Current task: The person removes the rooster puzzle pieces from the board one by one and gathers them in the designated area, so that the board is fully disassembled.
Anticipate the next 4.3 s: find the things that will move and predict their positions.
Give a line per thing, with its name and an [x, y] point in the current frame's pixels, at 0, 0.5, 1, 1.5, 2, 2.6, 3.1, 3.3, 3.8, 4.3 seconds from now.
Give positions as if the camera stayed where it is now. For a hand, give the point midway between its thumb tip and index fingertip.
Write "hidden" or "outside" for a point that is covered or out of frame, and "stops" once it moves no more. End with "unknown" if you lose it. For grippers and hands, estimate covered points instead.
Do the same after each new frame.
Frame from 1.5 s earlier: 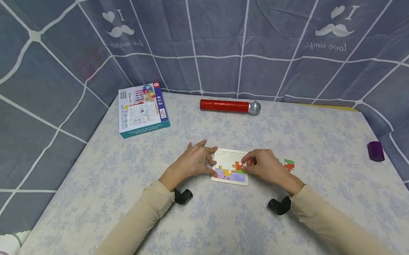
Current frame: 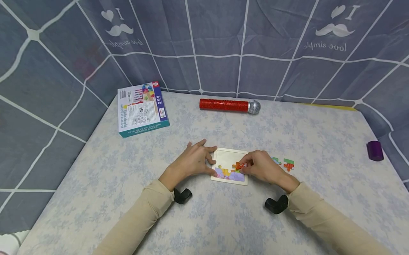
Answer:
orange puzzle piece: [239, 166] [239, 166] [241, 168] [257, 170] [286, 177] [289, 178] stops
right hand: [239, 169] [239, 168] [241, 169] [256, 171] [285, 175] [289, 178] [290, 179] [291, 178] [278, 170] [241, 168]

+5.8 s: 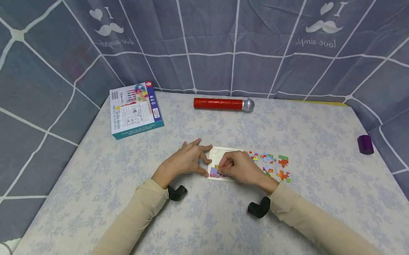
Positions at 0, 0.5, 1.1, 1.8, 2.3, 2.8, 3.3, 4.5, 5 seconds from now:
lavender and pink puzzle piece: [215, 171] [230, 177] [252, 186] stops
right hand: [217, 171] [233, 177] [254, 186] [251, 185] [252, 183] [252, 184] [240, 172] [226, 171] [228, 173]

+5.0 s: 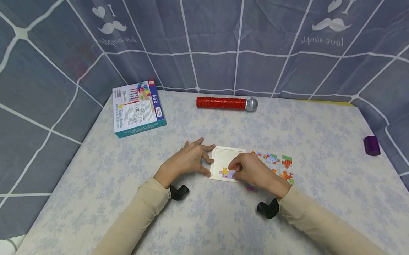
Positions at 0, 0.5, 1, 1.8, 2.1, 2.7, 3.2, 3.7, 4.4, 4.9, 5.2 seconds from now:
yellow and lavender puzzle piece: [228, 173] [228, 173] [228, 174] [261, 184] [269, 189] stops
lavender and green puzzle piece: [238, 173] [238, 173] [238, 173] [238, 173] [238, 173] [238, 173] [238, 173] [238, 173] [237, 174] [245, 176] [259, 180]
right hand: [230, 173] [231, 174] [230, 172] [263, 182] [270, 186] [270, 188] [271, 186] [245, 168] [237, 170] [246, 170] [261, 175]

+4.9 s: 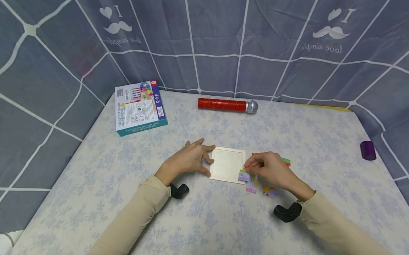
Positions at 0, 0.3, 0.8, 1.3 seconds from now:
lavender and green puzzle piece: [244, 176] [258, 181] [284, 192] [287, 195]
right hand: [245, 171] [260, 175] [283, 183] [286, 188]

